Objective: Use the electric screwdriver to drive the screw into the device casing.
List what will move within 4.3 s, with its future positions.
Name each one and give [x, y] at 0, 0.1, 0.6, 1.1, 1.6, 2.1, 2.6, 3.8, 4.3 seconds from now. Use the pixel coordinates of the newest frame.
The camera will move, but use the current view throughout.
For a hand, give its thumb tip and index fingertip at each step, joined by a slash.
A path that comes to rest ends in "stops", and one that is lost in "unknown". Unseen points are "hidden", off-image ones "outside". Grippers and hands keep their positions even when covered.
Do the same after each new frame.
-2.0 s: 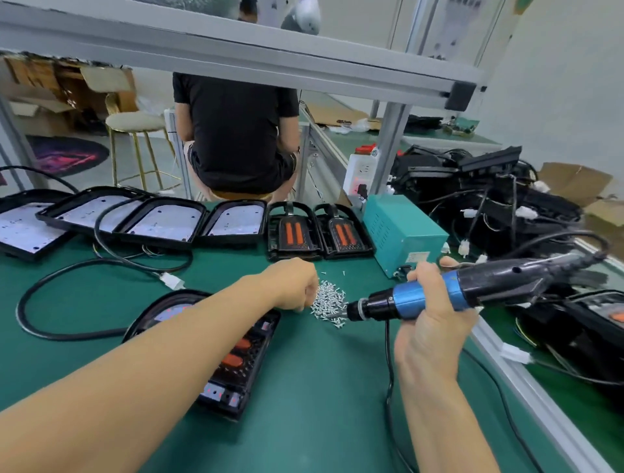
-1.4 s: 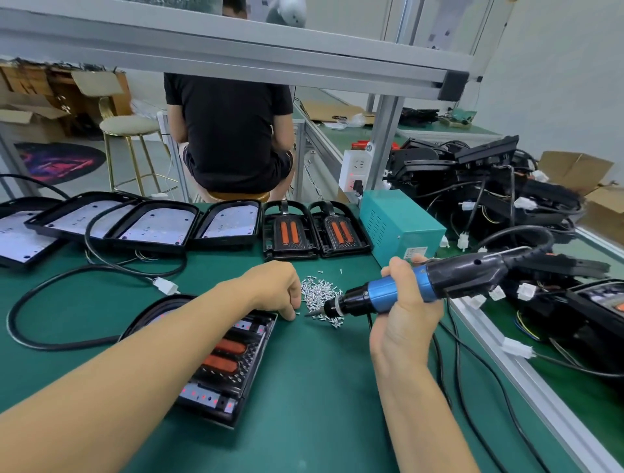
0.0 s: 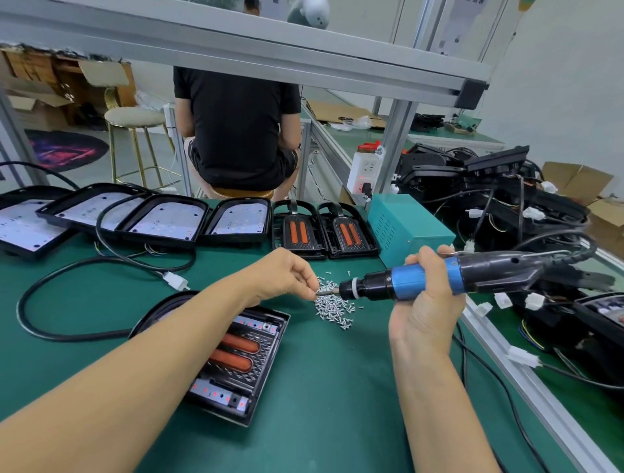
blue and black electric screwdriver: [449, 276] [449, 277] [427, 280] [420, 280] [328, 311] [270, 334] [272, 336] [427, 346] [421, 352]
assembled black device with orange strips and cable: [222, 353] [222, 353] [222, 353] [222, 353] [218, 353] [222, 348] [223, 348] [200, 344] [202, 346]
small silver screw: [319, 294] [319, 295] [311, 304] [268, 342] [218, 415] [195, 430] hidden hidden hidden
left hand: [312, 300]/[314, 293] [313, 301]/[314, 293] [305, 308]/[311, 301] [286, 301]/[289, 303] [198, 389]/[210, 359] [203, 411]/[215, 410] [199, 410]/[216, 409] [141, 419]/[191, 406] [145, 414]/[191, 403]
right hand: [417, 248]/[440, 248] [416, 250]/[438, 251] [401, 252]/[422, 253] [390, 252]/[411, 241] [297, 303]/[317, 273] [266, 305]/[278, 278] [267, 307]/[284, 301] [391, 317]/[430, 304] [396, 309]/[413, 304]

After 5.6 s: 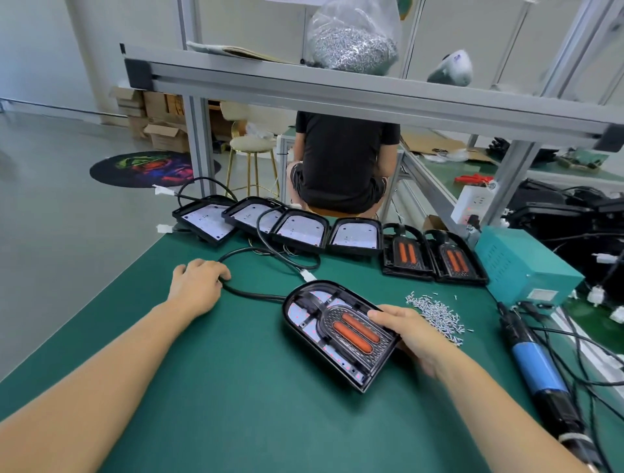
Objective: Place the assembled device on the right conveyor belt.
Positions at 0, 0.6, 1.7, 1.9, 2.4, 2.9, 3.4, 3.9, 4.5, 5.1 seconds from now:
assembled black device with orange strips and cable: [341, 330] [348, 329] [364, 254] [413, 248] outside outside outside outside outside outside
left hand: [214, 278]/[228, 273] [214, 326]/[220, 321] [243, 282]/[254, 284] [290, 275]/[295, 277] [550, 308]/[555, 275] outside outside outside outside [434, 299]/[426, 266]
right hand: [364, 315]/[356, 318] [376, 318]/[362, 317] [379, 270]/[373, 265] [429, 263]/[419, 255] outside outside outside outside outside [444, 296]/[454, 279]

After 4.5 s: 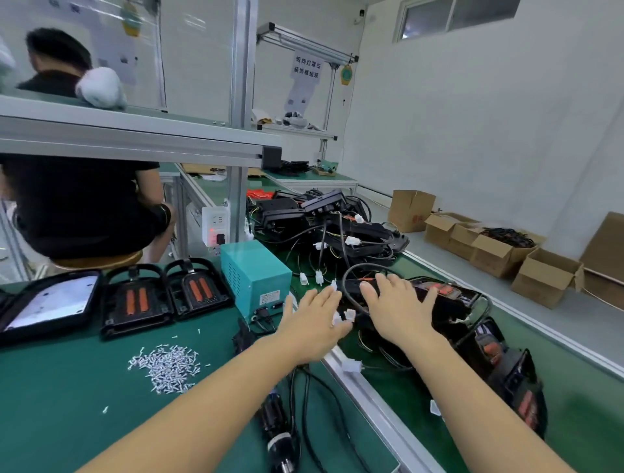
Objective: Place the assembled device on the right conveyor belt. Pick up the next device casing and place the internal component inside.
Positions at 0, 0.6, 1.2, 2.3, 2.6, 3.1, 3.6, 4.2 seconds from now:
black insert with two orange strips: [137, 300] [137, 300] [137, 300] [137, 300] [137, 300] [137, 300] [137, 300] [123, 303]
left hand: [346, 317]/[338, 285] [134, 361]/[127, 321] outside outside outside outside outside outside
right hand: [369, 282]/[374, 275] [142, 354]/[168, 321] outside/[6, 399] outside/[2, 399] outside [26, 418]/[19, 404] outside [141, 329]/[141, 292]

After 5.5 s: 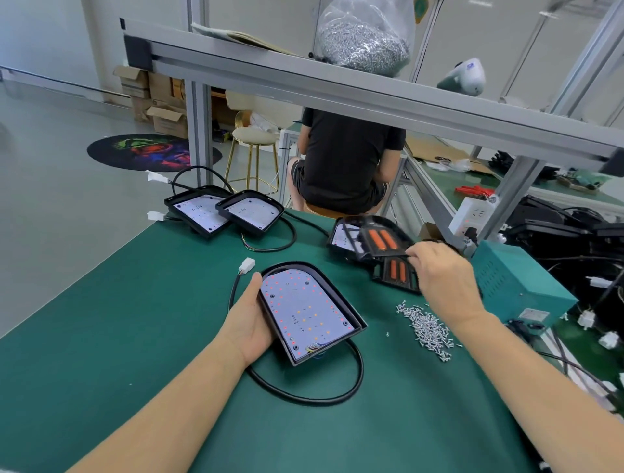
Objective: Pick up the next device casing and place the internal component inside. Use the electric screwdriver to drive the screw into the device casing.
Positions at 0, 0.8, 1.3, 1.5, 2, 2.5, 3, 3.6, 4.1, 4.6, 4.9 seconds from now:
blue and black electric screwdriver: [522, 336] [522, 336] [522, 336] [522, 336] [534, 397] [543, 399] [541, 398] [561, 377] [621, 319] [593, 277] [567, 257]
black casing with white LED board and cable: [306, 311] [303, 310] [299, 307] [298, 311] [276, 300] stops
black insert with two orange strips: [380, 239] [309, 313] [317, 316] [344, 327] stops
left hand: [261, 273]/[293, 280] [267, 274]/[297, 278] [272, 283]/[278, 282] [257, 299]/[257, 280] [328, 291]/[343, 273] [384, 329]/[377, 323] [376, 330]/[381, 330] [418, 328]/[438, 333] [408, 293]/[414, 287] [369, 293]/[378, 283] [358, 297]/[361, 287]
right hand: [417, 260]/[415, 256] [357, 331]/[349, 329] [380, 334]/[349, 326] [399, 328]/[377, 305] [492, 367]/[506, 348] [495, 379]/[526, 378] [487, 370]/[516, 367] [497, 363]/[508, 364] [568, 274]/[549, 259] [582, 228]/[573, 225] [544, 215]/[548, 212]

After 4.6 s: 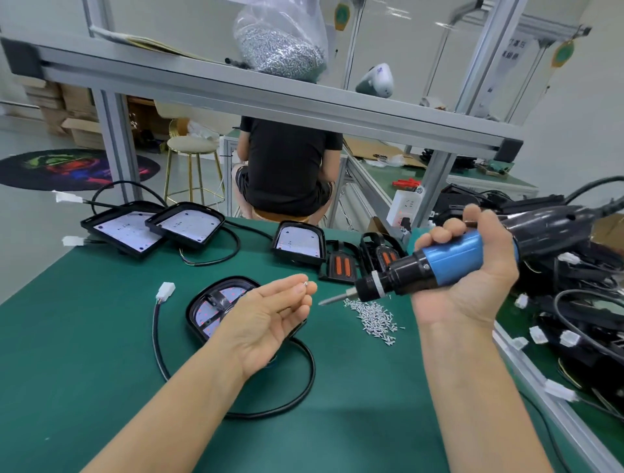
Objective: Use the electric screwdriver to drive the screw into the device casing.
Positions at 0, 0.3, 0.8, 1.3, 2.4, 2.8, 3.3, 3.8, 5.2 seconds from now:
blue and black electric screwdriver: [473, 252] [451, 237] [437, 238] [435, 256] [356, 240] [326, 236] [302, 236] [281, 229] [258, 234]
black casing with white LED board and cable: [222, 307] [222, 307] [222, 307] [222, 307] [252, 333] [259, 340] [263, 339] [261, 340] [258, 337]
small silver screw: [307, 284] [299, 288] [295, 293] [289, 292] [255, 286] [239, 291] [227, 296] [220, 300] hidden
left hand: [305, 293]/[312, 282] [294, 299]/[297, 288] [294, 304]/[295, 293] [294, 301]/[293, 292] [236, 289]/[213, 297] [229, 303]/[208, 299] [230, 298]/[208, 297] [229, 301]/[206, 298] [229, 302]/[215, 299]
right hand: [471, 209]/[464, 208] [441, 202]/[443, 198] [428, 205]/[430, 200] [425, 226]/[432, 220] [337, 230]/[359, 213] [309, 227]/[330, 209] [290, 230]/[311, 210] [273, 224]/[290, 203] [245, 242]/[261, 225]

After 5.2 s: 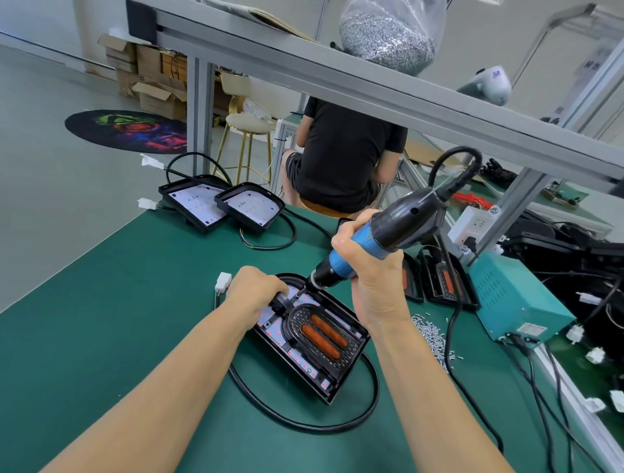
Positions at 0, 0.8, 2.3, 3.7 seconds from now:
blue and black electric screwdriver: [371, 242] [555, 334] [619, 405] [591, 339]
left hand: [287, 294]/[275, 288] [284, 289]/[287, 284] [409, 347]/[421, 348] [361, 315]/[365, 306]
right hand: [333, 242]/[351, 226] [520, 299]/[557, 295] [564, 360]/[573, 351] [551, 293]/[593, 291]

